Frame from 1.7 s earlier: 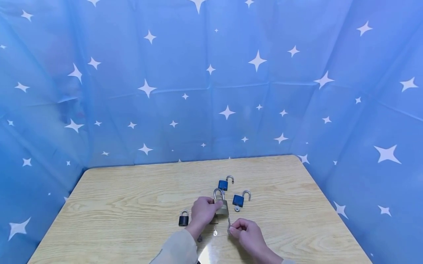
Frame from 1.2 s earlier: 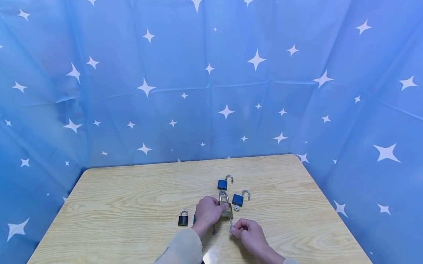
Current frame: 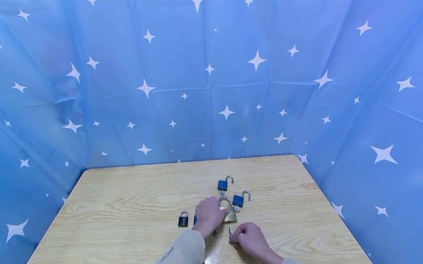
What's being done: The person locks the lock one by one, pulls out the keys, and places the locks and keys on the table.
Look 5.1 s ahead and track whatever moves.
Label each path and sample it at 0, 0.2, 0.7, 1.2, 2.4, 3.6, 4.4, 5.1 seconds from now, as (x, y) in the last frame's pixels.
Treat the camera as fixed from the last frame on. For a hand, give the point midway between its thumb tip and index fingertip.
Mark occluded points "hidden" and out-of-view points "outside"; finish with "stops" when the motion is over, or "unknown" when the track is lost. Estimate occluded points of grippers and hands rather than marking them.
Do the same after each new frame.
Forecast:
left hand: (229, 211) (228, 212) (222, 205) (215, 208) (213, 212) (212, 214) (211, 213) (212, 198)
right hand: (238, 239) (237, 239) (238, 236) (238, 236) (246, 220) (248, 201) (248, 202) (240, 200)

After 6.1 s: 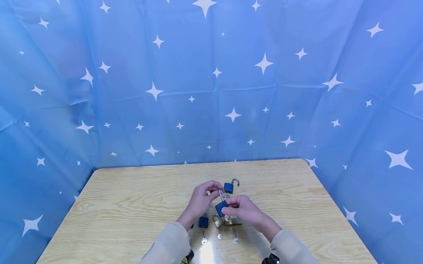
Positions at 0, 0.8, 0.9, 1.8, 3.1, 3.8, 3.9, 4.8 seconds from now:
left hand: (227, 190) (227, 193) (226, 192) (225, 193) (228, 195) (226, 195) (225, 194) (232, 213)
right hand: (227, 210) (231, 213) (231, 213) (230, 212) (226, 209) (228, 210) (227, 209) (228, 199)

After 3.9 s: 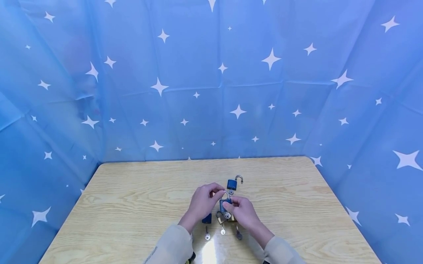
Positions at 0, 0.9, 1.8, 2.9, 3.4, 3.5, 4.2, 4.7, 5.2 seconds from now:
blue padlock: (225, 205) (229, 198) (227, 198) (229, 194) (240, 197) (243, 199) (254, 209) stops
small silver key: (227, 215) (230, 209) (230, 209) (232, 213) (238, 220) (240, 222) (255, 227) stops
left hand: (229, 191) (236, 211) (236, 211) (239, 219) (246, 225) (248, 226) (262, 234) (262, 235) (262, 237)
right hand: (230, 206) (232, 196) (231, 198) (234, 193) (246, 196) (248, 198) (264, 211) (264, 212) (265, 214)

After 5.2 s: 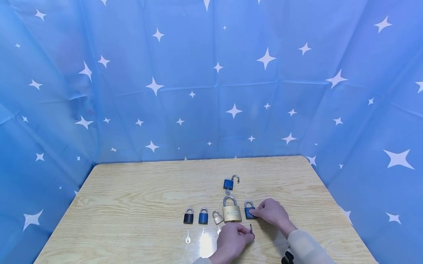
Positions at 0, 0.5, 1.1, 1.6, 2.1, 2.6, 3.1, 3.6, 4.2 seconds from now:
left hand: (258, 237) (260, 234) (257, 231) (257, 231) (255, 225) (227, 212) (203, 204) stops
right hand: (261, 214) (266, 207) (266, 207) (265, 207) (264, 206) (257, 201) (245, 194) (238, 190) (232, 188)

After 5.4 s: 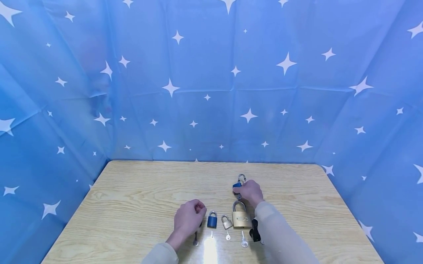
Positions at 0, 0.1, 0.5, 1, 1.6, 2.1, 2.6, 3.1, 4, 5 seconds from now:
blue padlock: (237, 187) (237, 186) (233, 183) (226, 192) (226, 196) (226, 200) stops
small silver key: (239, 197) (239, 196) (235, 193) (228, 203) (224, 210) (225, 212) stops
left hand: (210, 210) (210, 210) (211, 201) (225, 181) (239, 184) (236, 183) (231, 186) (232, 187) (232, 192) (226, 191)
right hand: (243, 191) (243, 190) (240, 183) (230, 192) (227, 202) (228, 203) stops

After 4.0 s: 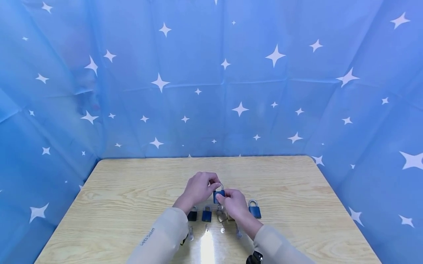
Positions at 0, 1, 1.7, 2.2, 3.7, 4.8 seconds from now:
blue padlock: (219, 196) (219, 196) (219, 191) (220, 190) (228, 187) (269, 202)
small silver key: (219, 208) (219, 208) (219, 201) (220, 201) (229, 209) (270, 227)
left hand: (225, 186) (219, 185) (224, 205) (226, 201) (235, 216) (277, 234)
right hand: (224, 198) (223, 199) (224, 193) (225, 191) (232, 190) (278, 204)

